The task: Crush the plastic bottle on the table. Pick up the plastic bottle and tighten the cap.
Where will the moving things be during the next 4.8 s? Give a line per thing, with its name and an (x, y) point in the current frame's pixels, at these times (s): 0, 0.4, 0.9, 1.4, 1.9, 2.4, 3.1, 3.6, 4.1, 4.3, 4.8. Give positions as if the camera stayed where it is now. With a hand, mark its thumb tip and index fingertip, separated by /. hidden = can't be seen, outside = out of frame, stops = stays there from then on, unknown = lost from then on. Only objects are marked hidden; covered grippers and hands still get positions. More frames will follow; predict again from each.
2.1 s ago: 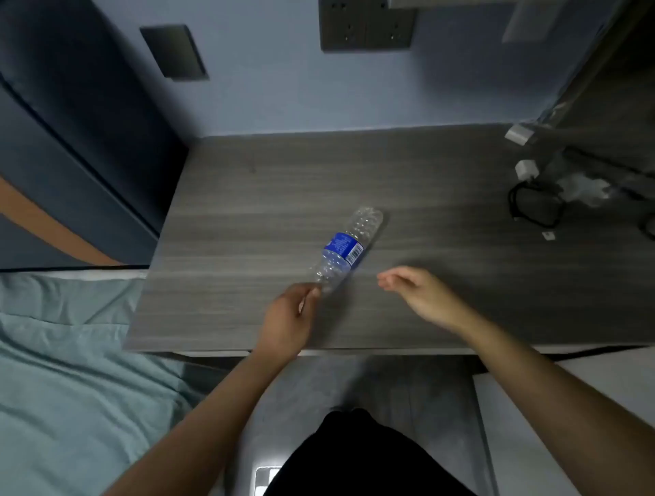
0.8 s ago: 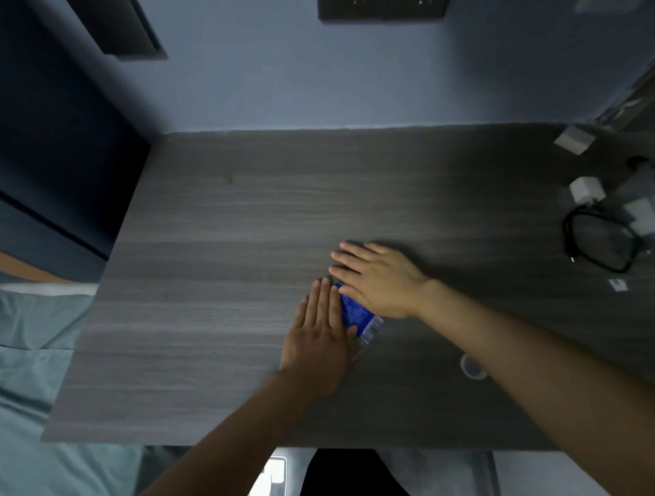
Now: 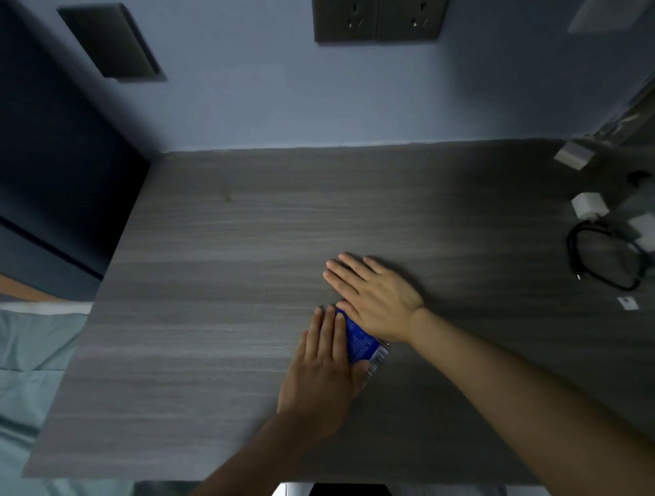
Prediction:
clear plastic bottle with blue label: (361, 343) (355, 343) (351, 345) (323, 320) (299, 299) (287, 312) (267, 331) (262, 336) (263, 341) stops
small white bottle cap: (477, 395) (477, 395) (477, 395) (482, 393) (399, 409) (393, 407) (392, 413) (385, 417) (380, 445) (384, 425) (371, 448)
left hand: (362, 354)/(337, 314) (343, 364)/(334, 352) (341, 370)/(337, 370) (331, 352)/(333, 350) (329, 331)/(330, 327) (333, 349)/(334, 331) (318, 350)/(323, 347) (310, 351)/(312, 351) (308, 358)/(307, 354) stops
right hand: (335, 301)/(324, 265) (333, 304)/(324, 269) (338, 296)/(333, 263) (454, 415)/(470, 365) (387, 431)/(387, 392) (370, 421)/(386, 386) (369, 426)/(384, 398) (363, 426)/(385, 407) (376, 415)/(372, 436) (362, 432)/(373, 403) (373, 410)/(371, 437)

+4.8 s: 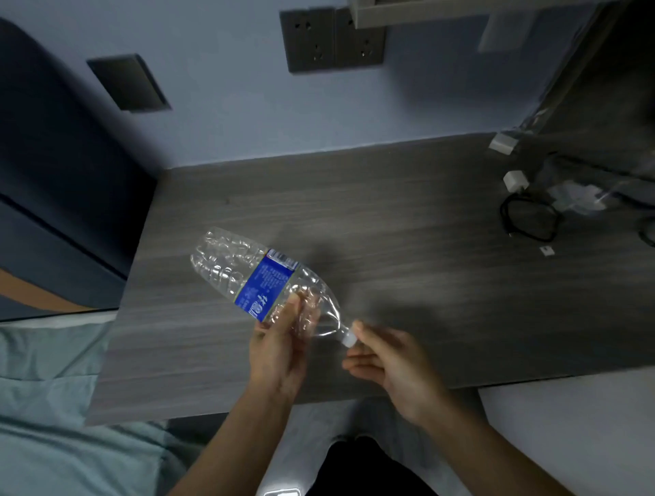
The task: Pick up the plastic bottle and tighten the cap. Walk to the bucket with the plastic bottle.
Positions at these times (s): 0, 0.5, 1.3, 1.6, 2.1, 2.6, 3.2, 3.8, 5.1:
clear plastic bottle with blue label: (268, 285) (268, 296) (359, 424) (315, 465) outside outside outside outside hidden
left hand: (301, 298)/(302, 290) (299, 306)/(299, 299) (339, 445)/(336, 439) (296, 472)/(296, 453) outside outside outside outside unknown
right hand: (352, 324)/(350, 338) (344, 342)/(341, 342) (447, 458)/(430, 452) outside outside outside outside unknown

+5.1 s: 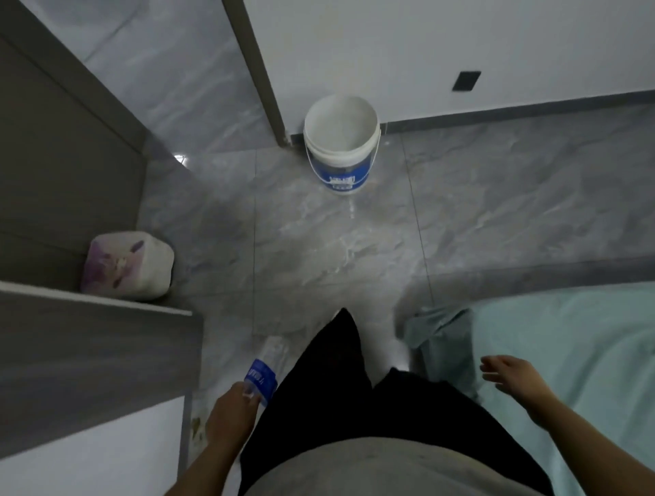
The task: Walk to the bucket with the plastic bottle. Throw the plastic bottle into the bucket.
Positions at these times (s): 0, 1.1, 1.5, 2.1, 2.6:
clear plastic bottle with blue label: (261, 380) (287, 126) (313, 104) (339, 142) (343, 163)
left hand: (254, 392)/(251, 396) (279, 126)/(278, 133) (306, 106)/(306, 112) (335, 147)/(337, 150) (338, 165)/(337, 169)
right hand: (492, 360)/(481, 368) (423, 98)/(418, 111) (385, 91)/(384, 100) (373, 113)/(371, 116) (375, 114)/(372, 110)

